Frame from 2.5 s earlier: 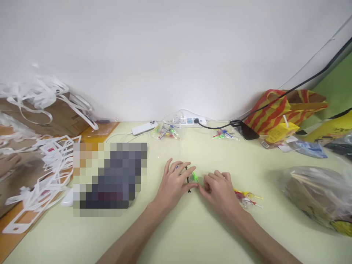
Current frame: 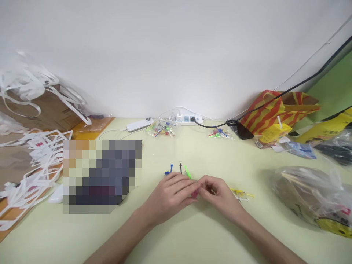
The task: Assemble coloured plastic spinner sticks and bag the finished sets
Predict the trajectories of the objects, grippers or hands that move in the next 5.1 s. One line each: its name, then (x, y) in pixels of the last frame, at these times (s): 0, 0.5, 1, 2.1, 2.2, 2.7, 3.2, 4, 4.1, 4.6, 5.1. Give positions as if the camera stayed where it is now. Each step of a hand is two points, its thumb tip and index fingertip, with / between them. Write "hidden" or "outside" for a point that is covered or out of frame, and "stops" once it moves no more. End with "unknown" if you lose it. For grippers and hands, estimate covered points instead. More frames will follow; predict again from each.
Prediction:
red arrow stick: (196, 193) (191, 180) (197, 187) (209, 170) (208, 174) (198, 170) stops
red round spinner base: (195, 194) (188, 180) (195, 187) (193, 176) (198, 177) hidden hidden hidden hidden hidden hidden
white arrow stick: (237, 199) (237, 199) (237, 199) (237, 199) (237, 199) (237, 199) (233, 195) (211, 190) (209, 190) (205, 177) (204, 181)
white round spinner base: (237, 200) (237, 200) (237, 200) (237, 200) (237, 200) (237, 200) (238, 196) (209, 187) (207, 188) (203, 178) (203, 180)
left hand: (195, 198)/(204, 188) (189, 184)/(190, 176) (196, 194)/(196, 181) (193, 179)/(194, 173) (200, 181)/(200, 176) (207, 183)/(209, 176) (201, 183)/(203, 183) (213, 192)/(210, 185) (213, 193)/(210, 184) (202, 184)/(205, 176) (201, 184)/(203, 181)
right hand: (196, 188)/(197, 195) (201, 191)/(203, 200) (197, 192)/(194, 199) (212, 175)/(217, 186) (209, 178)/(213, 190) (235, 161)/(238, 174) (239, 200)/(237, 203) (209, 183)/(213, 189) (206, 184)/(212, 191) (209, 178)/(208, 189) (205, 186)/(206, 195)

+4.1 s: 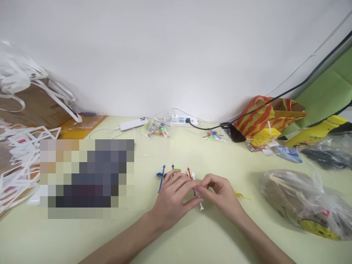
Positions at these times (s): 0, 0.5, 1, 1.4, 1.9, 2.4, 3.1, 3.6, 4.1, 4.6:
white arrow stick: (198, 192) (196, 179) (194, 183) (202, 195) (213, 173) (203, 183) stops
white round spinner base: (196, 191) (194, 180) (193, 183) (195, 188) (193, 182) (199, 176) stops
yellow arrow stick: (243, 197) (243, 197) (243, 197) (243, 197) (243, 197) (243, 197) (228, 188) (200, 185) (202, 192) (205, 195)
yellow round spinner base: (230, 195) (230, 195) (230, 195) (230, 195) hidden hidden (231, 190) (200, 187) (198, 187) (201, 190)
left hand: (203, 195)/(200, 187) (192, 187)/(196, 179) (192, 186)/(193, 183) (192, 188)/(197, 186) (194, 183)/(197, 181) (199, 187)/(201, 174) (195, 185)/(201, 177) (201, 191)/(201, 186) (196, 188)/(200, 188) (197, 189)/(205, 190)
right hand: (197, 187)/(202, 193) (199, 181)/(198, 192) (196, 188)/(196, 197) (200, 191)/(209, 202) (214, 175)/(222, 188) (209, 175)/(215, 187) (232, 193)/(235, 192) (200, 194)/(204, 195) (201, 189)/(203, 194) (201, 193)/(208, 201)

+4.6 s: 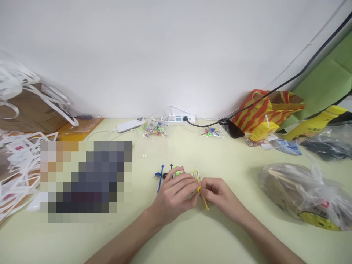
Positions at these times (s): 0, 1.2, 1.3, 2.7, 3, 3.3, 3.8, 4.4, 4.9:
yellow arrow stick: (202, 194) (219, 165) (216, 168) (208, 173) (212, 177) stops
yellow round spinner base: (199, 189) (149, 244) (153, 243) (208, 177) stops
blue round spinner base: (158, 175) (158, 175) (158, 175) (158, 175) (156, 178) (155, 179) (151, 176) (149, 165) (161, 173)
left hand: (195, 188)/(203, 188) (167, 183)/(174, 180) (162, 223)/(171, 205) (158, 170)/(161, 162) (156, 182)/(160, 173) (155, 178)/(160, 179) (148, 175)/(153, 177) (146, 168)/(149, 167) (157, 173)/(160, 172)
right hand: (199, 192)/(207, 200) (223, 173)/(226, 178) (223, 176)/(226, 180) (207, 173)/(208, 182) (163, 180)/(161, 179) (161, 187)/(162, 187) (164, 177)/(163, 182) (164, 174)/(160, 177) (162, 176)/(167, 174)

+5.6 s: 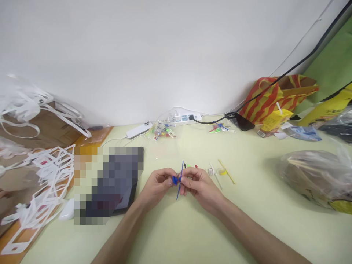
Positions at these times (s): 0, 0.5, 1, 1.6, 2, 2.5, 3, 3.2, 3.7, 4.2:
blue arrow stick: (180, 180) (179, 182) (179, 188) (165, 168) (165, 175) (164, 177) (165, 177) (169, 172) stops
blue round spinner base: (175, 180) (176, 182) (176, 187) (163, 167) (166, 173) (166, 174) (165, 174) (167, 172) stops
black arrow stick: (183, 180) (183, 180) (183, 180) (183, 180) (186, 176) (186, 175) (184, 172) (187, 170) (191, 169) (186, 169)
black round spinner base: (181, 176) (181, 176) (181, 176) (181, 176) (181, 176) (181, 176) (181, 176) (181, 176) (181, 176) (172, 170)
left hand: (175, 180)/(178, 180) (176, 183)/(177, 179) (175, 188)/(174, 186) (162, 168)/(164, 166) (167, 172)/(169, 172) (166, 171)/(165, 175) (164, 170)/(165, 174) (163, 170)/(166, 169) (182, 181)/(185, 172) (175, 173)/(177, 165)
right hand: (179, 180)/(179, 180) (179, 182)/(182, 183) (179, 188)/(182, 188) (193, 165)/(195, 171) (189, 177)/(187, 178) (190, 176)/(188, 181) (190, 174)/(187, 178) (191, 170)/(188, 174) (189, 168)/(192, 166) (185, 171)/(187, 172)

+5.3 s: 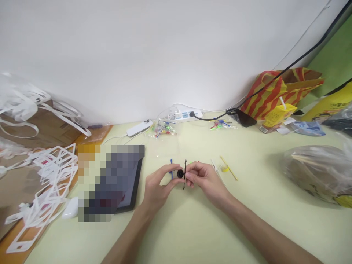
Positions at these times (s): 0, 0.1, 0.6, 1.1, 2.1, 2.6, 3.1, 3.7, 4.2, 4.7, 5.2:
green round spinner base: (195, 174) (195, 174) (195, 174) (195, 174) (195, 174) (195, 174) (195, 174) (194, 175) (185, 172) stops
black arrow stick: (185, 175) (185, 175) (184, 177) (185, 180) (183, 175) (184, 170) (178, 175) stops
left hand: (184, 179)/(181, 170) (184, 180)/(181, 172) (184, 183)/(182, 177) (189, 187)/(189, 185) (182, 174)/(184, 168) (188, 172)/(187, 168) (182, 172)/(181, 167) (191, 180)/(193, 172) (180, 174)/(189, 171) (180, 174)/(188, 170) (184, 174)/(188, 168)
right hand: (184, 174)/(184, 175) (184, 174)/(184, 176) (185, 176)/(188, 179) (182, 181)/(190, 183) (192, 172)/(186, 171) (198, 179)/(196, 170) (196, 181)/(193, 176) (196, 181)/(192, 174) (204, 171)/(200, 172) (200, 172)/(200, 177) (197, 173)/(199, 180)

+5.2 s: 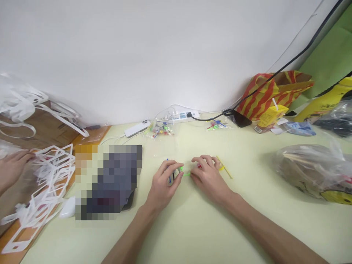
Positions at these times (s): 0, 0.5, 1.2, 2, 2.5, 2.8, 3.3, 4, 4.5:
green arrow stick: (189, 173) (189, 174) (195, 169) (191, 177) (193, 184) (194, 190) (184, 171) (184, 173) (187, 165)
green round spinner base: (180, 169) (179, 169) (176, 167) (188, 176) (190, 182) (191, 186) (182, 168) (183, 171) hidden
red arrow stick: (199, 163) (199, 163) (199, 163) (199, 163) (199, 163) (199, 163) (199, 163) (202, 169) (204, 172)
red round spinner base: hidden hidden hidden hidden (199, 165) (199, 165) (199, 165) (200, 168) (193, 175)
left hand: (181, 173)/(184, 167) (179, 172)/(183, 167) (176, 171)/(178, 165) (187, 182)/(187, 174) (190, 189)/(189, 180) (191, 193)/(191, 185) (182, 174)/(183, 168) (180, 173)/(187, 170) (186, 179)/(194, 171)
right hand: (193, 172)/(195, 179) (194, 172)/(194, 175) (201, 171)/(197, 173) (190, 180)/(189, 179) (192, 184)/(197, 184) (194, 189)/(196, 190) (191, 181)/(199, 188) (202, 166)/(198, 168) (196, 175)/(194, 174)

